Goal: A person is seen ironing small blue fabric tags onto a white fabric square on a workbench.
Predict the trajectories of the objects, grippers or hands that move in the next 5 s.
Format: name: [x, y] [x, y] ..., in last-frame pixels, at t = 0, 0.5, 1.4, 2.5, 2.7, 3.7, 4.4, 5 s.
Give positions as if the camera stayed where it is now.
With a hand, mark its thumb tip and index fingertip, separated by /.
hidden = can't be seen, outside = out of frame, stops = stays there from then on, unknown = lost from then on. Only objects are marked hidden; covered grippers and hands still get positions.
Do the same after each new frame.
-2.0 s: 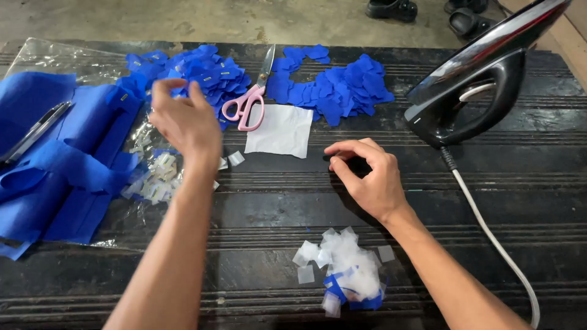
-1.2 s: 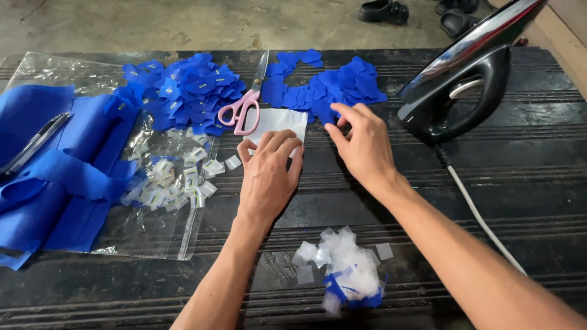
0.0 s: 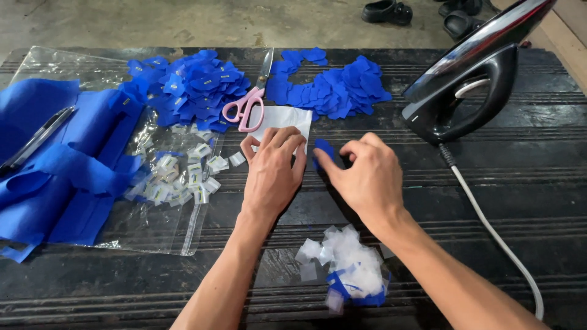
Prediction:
small clear label transfer film: [237, 159] [237, 159] hidden [310, 145] [328, 147] [327, 153] stops
left hand: [302, 145]/[305, 144] [301, 148]/[307, 139] [253, 159]/[241, 154] [308, 149]/[305, 134] [323, 150]/[324, 139] [325, 155]/[327, 146] [317, 164]/[317, 146] [318, 169]/[319, 148]
right hand: [319, 155]/[344, 154] [326, 162]/[326, 149] [324, 167]/[326, 153] [325, 162]/[328, 139] [328, 157]/[330, 137] [329, 158]/[329, 151] stops

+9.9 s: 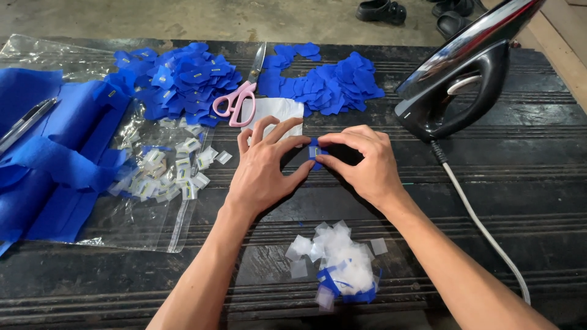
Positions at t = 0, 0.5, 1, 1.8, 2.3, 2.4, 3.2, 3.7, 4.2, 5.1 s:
white fabric square: [274, 121] [274, 121] [274, 121] [275, 117] [304, 140] [307, 144] [313, 156] stops
left hand: [311, 165]/[309, 143] [310, 165]/[310, 143] [302, 157]/[304, 136] [274, 133]/[277, 129] [321, 157]/[311, 142] [291, 136]/[292, 139] [291, 148]/[288, 144] [292, 148]/[290, 138] [305, 164]/[298, 144] [308, 164]/[298, 148]
right hand: [319, 156]/[320, 139] [320, 155]/[321, 139] [321, 155]/[324, 137] [335, 136]/[326, 125] [342, 132]/[323, 133] [346, 130]/[327, 133] [336, 138]/[336, 137] [327, 154]/[332, 146] [329, 155]/[333, 145] [477, 95]/[509, 102]

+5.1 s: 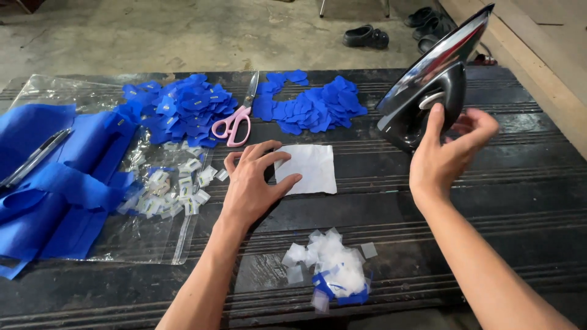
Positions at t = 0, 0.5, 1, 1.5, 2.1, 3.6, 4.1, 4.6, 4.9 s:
black electric iron: [431, 87] [406, 84] [376, 149] [372, 167] [370, 167] [368, 169] [380, 157] [404, 89] [416, 88]
right hand: [441, 110]/[468, 115] [418, 82]/[431, 88] [356, 123]/[384, 127] [355, 162]/[381, 149] [356, 162]/[380, 150] [356, 164]/[382, 153] [365, 147]/[386, 143] [423, 72]/[425, 86] [444, 77]/[442, 95]

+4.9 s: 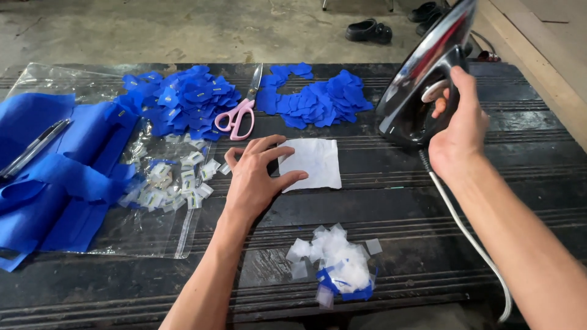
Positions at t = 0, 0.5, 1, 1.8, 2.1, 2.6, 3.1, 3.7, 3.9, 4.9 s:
black electric iron: [427, 82] [435, 89] stops
white fabric square: [309, 164] [309, 164] [309, 164] [308, 159] [308, 156] [307, 152] [304, 144] [284, 143] [283, 148] [269, 138]
left hand: [306, 175]/[294, 156] [307, 177]/[295, 157] [305, 177]/[295, 158] [310, 178]/[305, 165] [301, 168]/[303, 167] [299, 164]/[295, 163] [292, 154]/[293, 154] [285, 161]/[283, 156] [289, 154]/[278, 157] [309, 174]/[303, 157]
right hand: [456, 72]/[452, 91] [464, 88]/[457, 104] [382, 140]/[387, 134] [347, 154]/[342, 157] [344, 158]/[345, 163] [328, 166]/[321, 159] [328, 168]/[320, 166] [328, 170]/[322, 168] [328, 170]/[321, 168] [323, 163]/[320, 158]

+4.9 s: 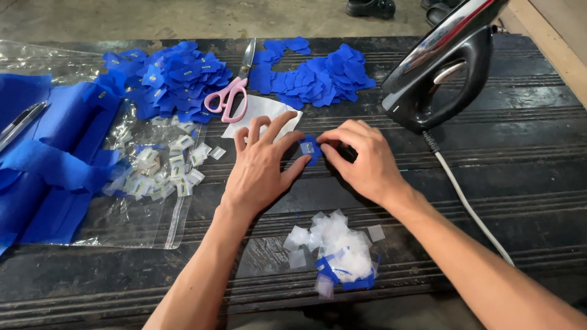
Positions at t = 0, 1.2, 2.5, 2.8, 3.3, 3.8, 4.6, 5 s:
small clear label transfer film: [307, 148] [306, 148] [326, 185] [324, 204] stops
left hand: [307, 157]/[300, 139] [301, 160]/[303, 141] [300, 160]/[303, 143] [299, 152]/[299, 144] [299, 148]/[303, 135] [303, 154]/[298, 114] [301, 151]/[293, 111] [297, 151]/[289, 110]
right hand: [321, 145]/[318, 140] [309, 150]/[310, 139] [330, 181]/[334, 174] [327, 201]/[327, 185] [305, 147]/[305, 116] [299, 147]/[304, 118] [307, 141]/[308, 125] [308, 144]/[309, 121]

